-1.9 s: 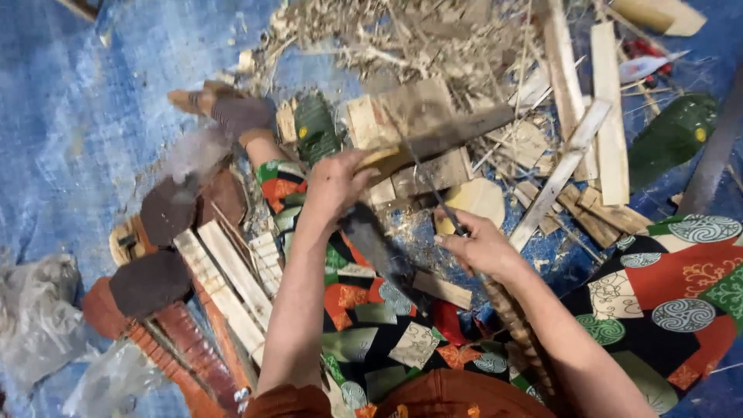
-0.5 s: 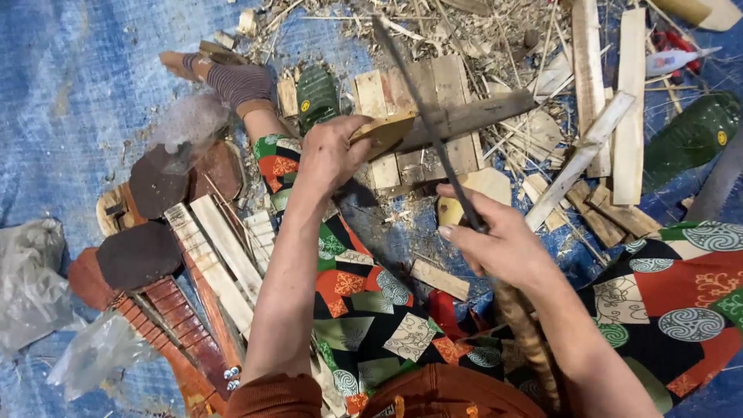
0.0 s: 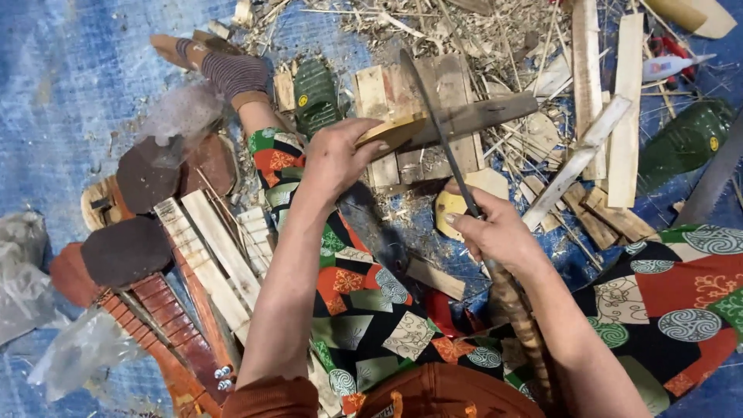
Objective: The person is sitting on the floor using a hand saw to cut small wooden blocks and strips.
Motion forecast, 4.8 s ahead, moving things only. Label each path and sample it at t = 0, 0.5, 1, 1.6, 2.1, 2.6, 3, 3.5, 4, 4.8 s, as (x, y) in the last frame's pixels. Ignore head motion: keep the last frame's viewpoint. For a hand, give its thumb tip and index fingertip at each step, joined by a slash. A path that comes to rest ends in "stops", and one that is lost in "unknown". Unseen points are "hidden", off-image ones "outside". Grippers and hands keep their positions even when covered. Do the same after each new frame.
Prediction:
curved machete with wooden handle: (475, 214) (468, 220) (473, 218) (470, 217) (474, 215) (483, 227) (472, 215) stops
right hand: (455, 223)/(450, 192) (452, 229)/(445, 201) (452, 231)/(446, 200) (450, 227)/(445, 197) (455, 226)/(451, 195) (461, 239)/(454, 201) (454, 228)/(448, 199) (463, 222)/(460, 194) (458, 227)/(453, 196) (457, 228)/(452, 197)

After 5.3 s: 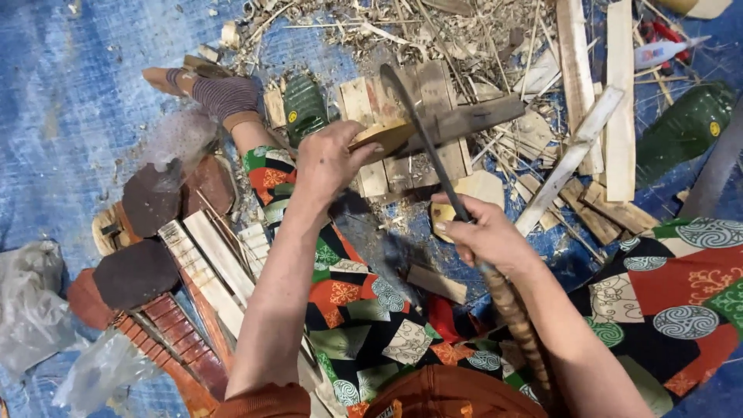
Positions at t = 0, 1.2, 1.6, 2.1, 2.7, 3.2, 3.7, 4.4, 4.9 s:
curved machete with wooden handle: (462, 215) (467, 216) (471, 237) (462, 222) (462, 221) (461, 227) (455, 224) (452, 238) (465, 242)
yellow octagonal wooden piece: (382, 139) (378, 139) (375, 143) (379, 145) (380, 148) (376, 153) (374, 155) (376, 235) (357, 218)
left hand: (376, 151)/(365, 134) (371, 148)/(363, 134) (372, 150)/(363, 138) (371, 153)/(362, 138) (373, 161)/(366, 144) (371, 162)/(361, 145) (370, 162)/(360, 150) (364, 228)/(350, 225) (353, 219)/(335, 211)
right hand: (445, 229)/(436, 199) (452, 225)/(451, 200) (447, 250)/(438, 212) (442, 232)/(436, 204) (443, 231)/(437, 204) (441, 236)/(432, 207) (438, 236)/(431, 212) (436, 250)/(429, 225) (451, 256)/(442, 226)

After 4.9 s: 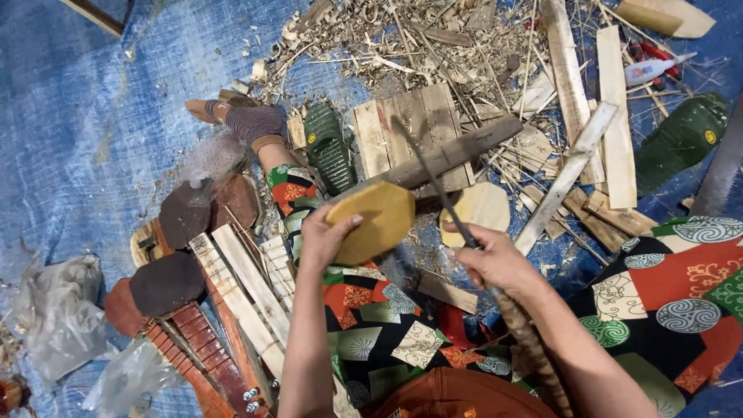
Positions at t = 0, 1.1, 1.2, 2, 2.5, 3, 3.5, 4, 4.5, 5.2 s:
curved machete with wooden handle: (470, 242) (474, 238) (469, 241) (465, 223) (474, 240) (475, 236) (468, 226) (469, 227) (480, 239) (475, 237)
yellow octagonal wooden piece: (370, 222) (387, 165) stops
left hand: (367, 222)/(350, 215) (377, 172)/(371, 157) (379, 171)/(370, 159) (383, 176)/(379, 161) stops
right hand: (457, 255)/(448, 228) (454, 244)/(442, 211) (451, 253)/(441, 219) (452, 234)/(442, 209) (453, 252)/(445, 217) (457, 245)/(446, 214) (453, 238)/(445, 216) (452, 238)/(445, 214) (458, 249)/(449, 215) (455, 248)/(446, 217)

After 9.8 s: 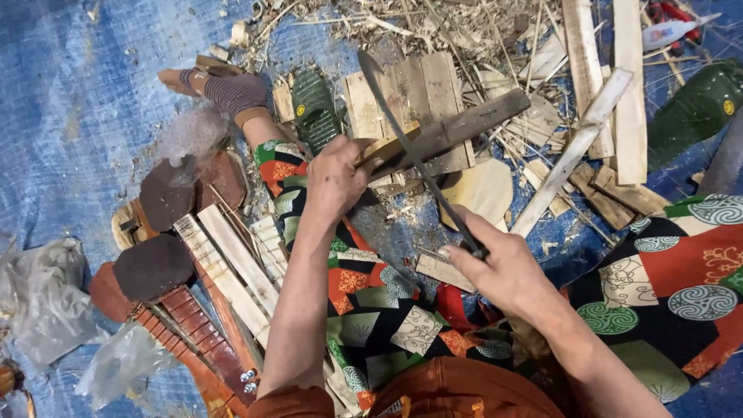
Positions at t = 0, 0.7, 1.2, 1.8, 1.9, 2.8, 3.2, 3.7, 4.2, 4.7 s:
curved machete with wooden handle: (475, 247) (466, 256) (462, 245) (458, 237) (460, 260) (469, 233) (464, 244) (465, 257) (470, 233) (468, 232)
right hand: (451, 255)/(448, 213) (446, 264)/(443, 216) (448, 255)/(445, 211) (447, 254)/(446, 216) (439, 272)/(443, 224) (460, 242)/(467, 202) (450, 246)/(459, 210) (441, 263)/(446, 216) (449, 246)/(452, 212) (452, 246)/(449, 213)

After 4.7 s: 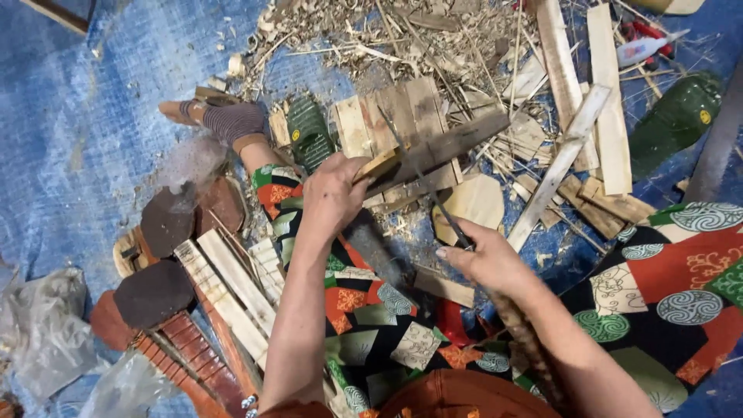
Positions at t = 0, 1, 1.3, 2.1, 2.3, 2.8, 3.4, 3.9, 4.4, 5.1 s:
curved machete with wooden handle: (463, 240) (458, 263) (468, 238) (468, 249) (467, 248) (470, 232) (459, 234) (468, 240) (469, 250) (475, 237)
yellow octagonal wooden piece: (375, 166) (380, 161) (376, 166) (375, 167) (379, 165) (370, 165) (369, 187) (370, 173) (387, 161) (386, 161)
left hand: (367, 185)/(370, 165) (368, 179)/(366, 163) (368, 183)/(371, 164) (368, 180)/(366, 160) (371, 181)/(370, 162) (371, 177)/(367, 163) (361, 174)/(360, 161) (352, 178)/(348, 163) (376, 168)/(364, 158) (384, 163)/(381, 156)
right hand: (448, 254)/(444, 222) (442, 268)/(445, 229) (453, 251)/(446, 220) (449, 258)/(446, 220) (446, 258)/(445, 219) (452, 244)/(449, 213) (442, 250)/(440, 219) (451, 260)/(445, 229) (450, 266)/(441, 231) (458, 249)/(453, 220)

